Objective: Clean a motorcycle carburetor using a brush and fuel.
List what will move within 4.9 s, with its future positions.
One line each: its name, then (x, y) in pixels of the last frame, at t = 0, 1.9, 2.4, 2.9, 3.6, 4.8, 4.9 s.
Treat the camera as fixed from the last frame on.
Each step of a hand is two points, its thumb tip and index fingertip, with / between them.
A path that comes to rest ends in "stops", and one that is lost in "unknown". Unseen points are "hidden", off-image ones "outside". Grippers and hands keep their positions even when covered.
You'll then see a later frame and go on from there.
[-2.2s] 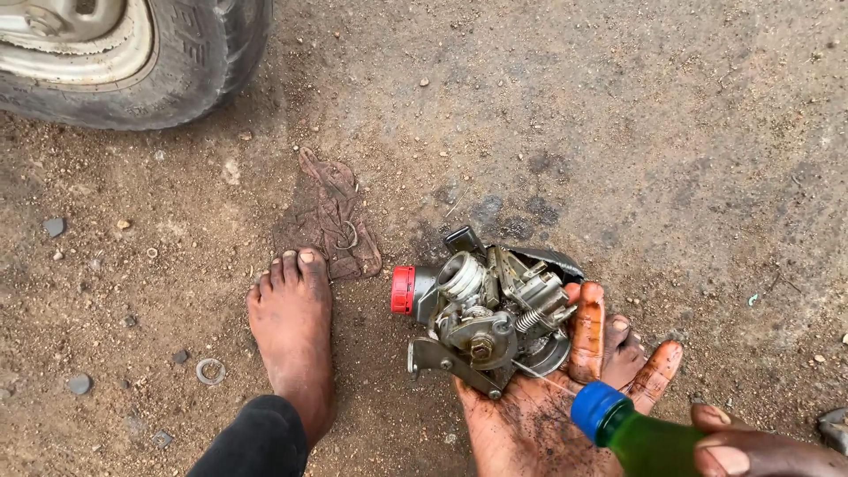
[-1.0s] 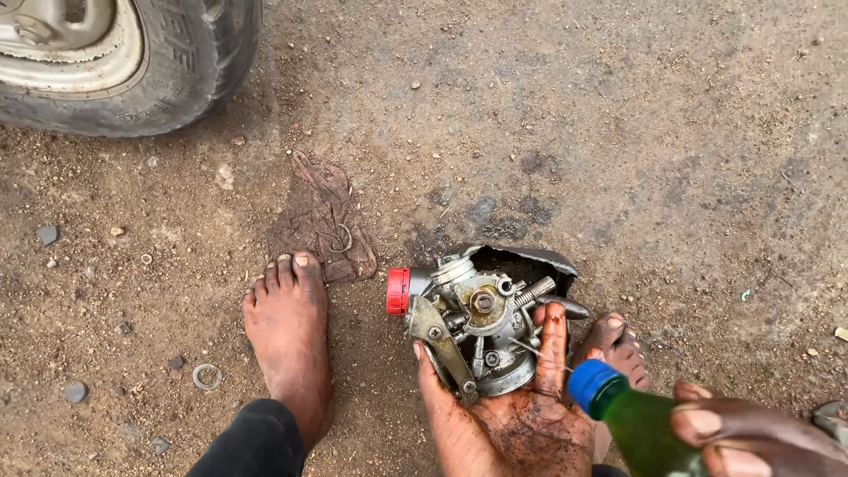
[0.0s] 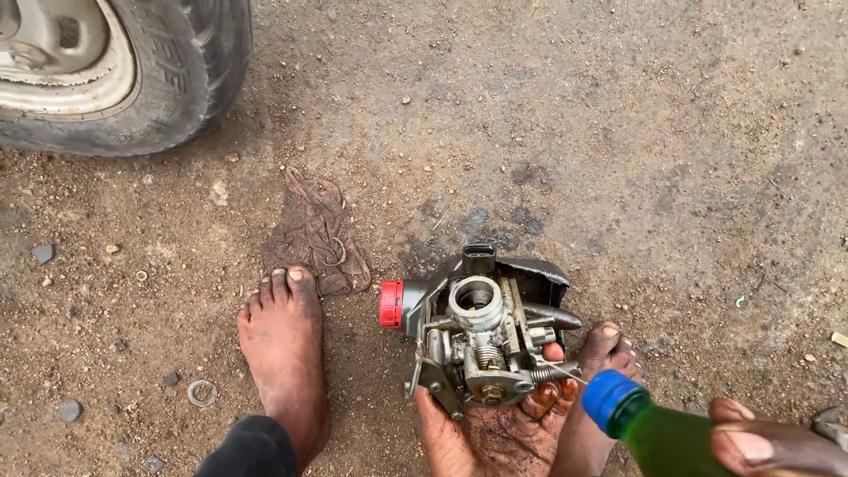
metal carburetor: hidden (496, 311) (489, 312) (404, 363) (464, 402) (406, 394) (403, 392)
green plastic bottle with blue cap: (669, 440) (684, 434) (762, 378) (698, 305) (641, 302) (669, 263) (669, 263)
right hand: (759, 441)/(738, 419) (759, 385)/(741, 385) outside/(830, 325) (685, 303)/(681, 281) (653, 313)/(673, 275) (622, 368)/(673, 325) (547, 367)/(555, 320)

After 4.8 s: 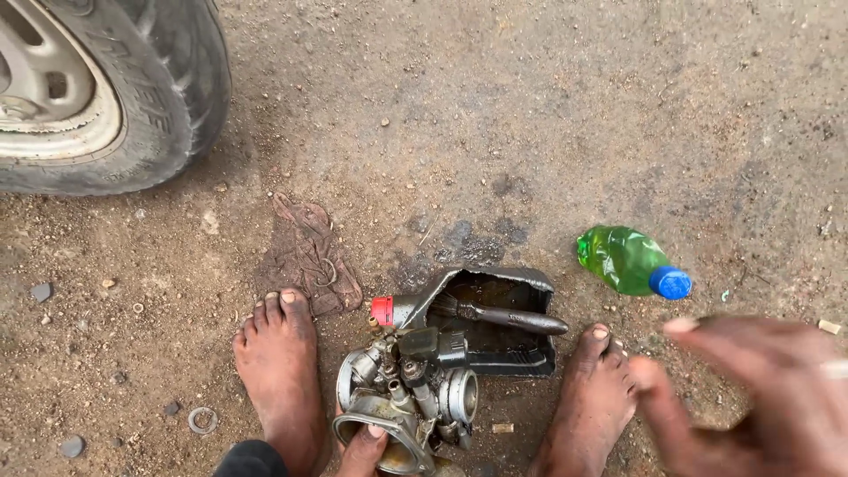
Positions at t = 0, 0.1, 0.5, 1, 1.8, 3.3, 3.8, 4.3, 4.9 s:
metal carburetor: (408, 400) (405, 399) (390, 382) (428, 378) outside hidden outside hidden hidden
dark-handled brush: (501, 317) (501, 317) (484, 310) (614, 439) hidden hidden hidden hidden hidden
left hand: (296, 318)/(282, 293) (293, 316)/(280, 292) (289, 311)/(274, 290) (398, 393)/(402, 366) outside unknown
right hand: (602, 359)/(645, 314) (535, 364)/(539, 318) (548, 344)/(512, 288) (606, 452)/(573, 395) unknown

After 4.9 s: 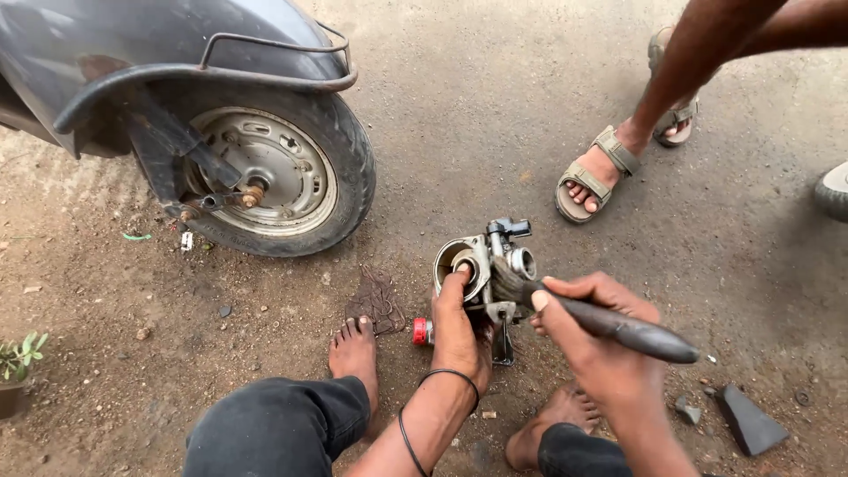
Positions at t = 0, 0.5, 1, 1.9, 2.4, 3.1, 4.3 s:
metal carburetor: (484, 272) (476, 278) (471, 283) (483, 261) (517, 294) (483, 286) (490, 293)
dark-handled brush: (594, 318) (567, 336) (580, 324) (545, 321) (632, 284) (682, 305) (612, 340)
left hand: (457, 270)/(470, 268) (454, 281)/(458, 271) (454, 281)/(458, 270) (458, 263)/(485, 265) (483, 252)/(490, 240) (439, 260)/(474, 251) (457, 279)/(463, 251)
right hand: (540, 306)/(543, 293) (524, 314)/(530, 306) (536, 312)/(536, 297) (488, 308)/(528, 288) (557, 296)/(586, 272) (664, 276)/(613, 276) (539, 323)/(532, 297)

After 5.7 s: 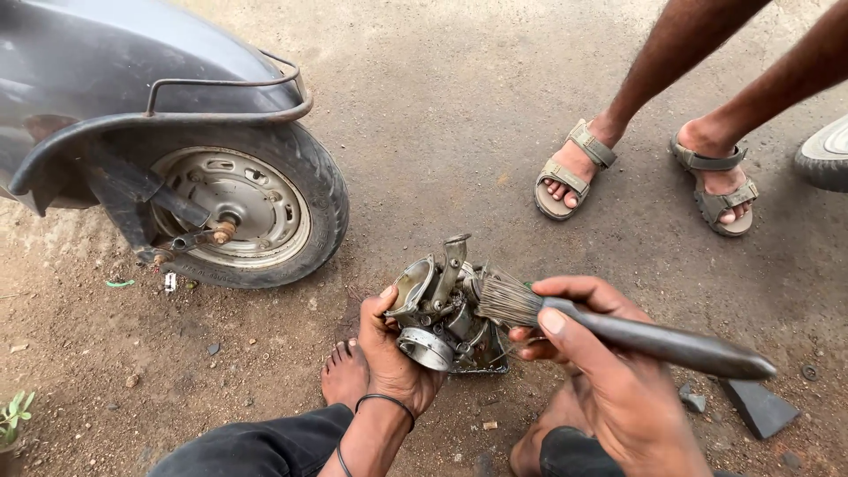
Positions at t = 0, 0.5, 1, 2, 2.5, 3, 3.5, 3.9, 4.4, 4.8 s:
metal carburetor: (440, 307) (452, 309) (436, 320) (438, 304) (447, 316) (466, 317) (460, 315) (455, 311) (436, 299) (433, 293)
dark-handled brush: (616, 333) (539, 395) (553, 375) (587, 337) (559, 355) (593, 336) (603, 349) (578, 359) (588, 339) (582, 348)
left hand: (386, 286)/(431, 270) (399, 294)/(438, 278) (390, 305)/(416, 278) (396, 294)/(410, 263) (407, 299)/(413, 273) (434, 316)/(430, 284) (432, 324)/(426, 283) (416, 313)/(417, 278) (384, 297)/(407, 285) (380, 293)/(405, 277)
right hand: (548, 318)/(534, 293) (479, 349)/(478, 327) (485, 356)/(484, 333) (490, 331)/(492, 324) (486, 340)/(491, 330) (507, 328)/(509, 316) (511, 317)/(517, 306) (498, 322)/(503, 305) (495, 332)/(497, 310) (499, 334)/(499, 311)

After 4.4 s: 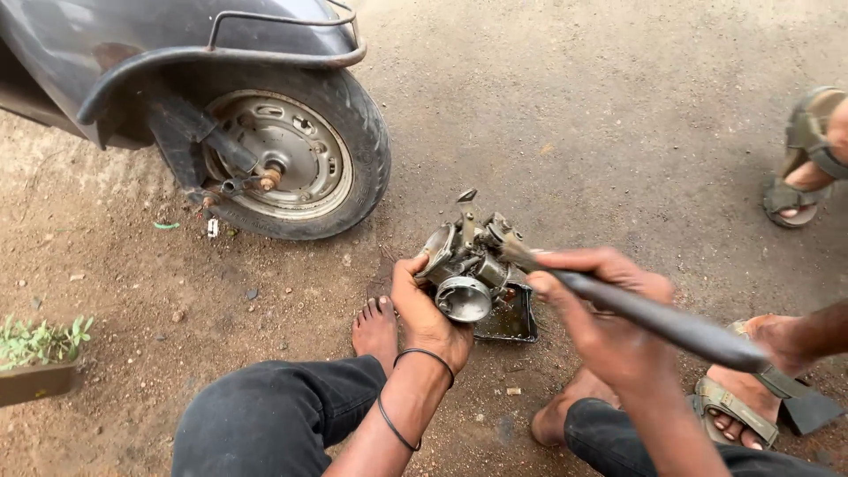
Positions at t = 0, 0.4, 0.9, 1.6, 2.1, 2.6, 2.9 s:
metal carburetor: (466, 262) (465, 254) (476, 259) (492, 264) (515, 305) (532, 360) (547, 352)
dark-handled brush: (629, 306) (624, 313) (596, 318) (498, 286) (607, 251) (604, 297) (667, 301)
left hand: (414, 256)/(438, 246) (411, 250)/(438, 236) (430, 239)/(461, 230) (450, 233)/(473, 255) (436, 248)/(463, 286) (519, 295)/(541, 307) (528, 319)/(524, 286)
right hand: (530, 294)/(533, 272) (535, 294)/(537, 271) (522, 305)/(524, 267) (512, 304)/(514, 279) (565, 294)/(561, 293) (576, 336)/(576, 324) (592, 339)/(584, 329)

